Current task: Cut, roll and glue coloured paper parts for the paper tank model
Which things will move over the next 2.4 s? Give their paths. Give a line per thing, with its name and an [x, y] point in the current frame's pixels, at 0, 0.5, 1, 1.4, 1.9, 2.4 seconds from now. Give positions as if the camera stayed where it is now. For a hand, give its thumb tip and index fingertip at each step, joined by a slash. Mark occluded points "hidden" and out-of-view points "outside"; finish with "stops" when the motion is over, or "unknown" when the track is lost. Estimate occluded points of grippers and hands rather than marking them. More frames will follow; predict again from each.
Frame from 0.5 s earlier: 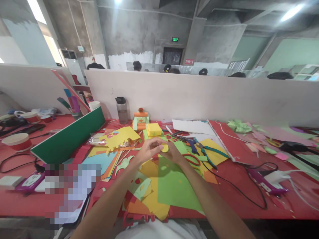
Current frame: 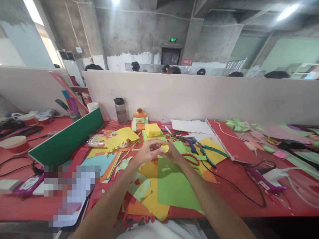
small yellow paper disc: [165, 149] [165, 149] [164, 149] [164, 147] [164, 146] [155, 150]
left hand: [165, 150]/[167, 145] [164, 148]/[167, 150] [167, 153]/[167, 148] [167, 152]/[165, 147] [166, 150]/[164, 147] [156, 148]/[154, 151]
right hand: [157, 151]/[158, 151] [157, 151]/[157, 151] [159, 152]/[156, 152] [158, 152]/[156, 149] [156, 153]/[157, 152] [161, 146]/[164, 150]

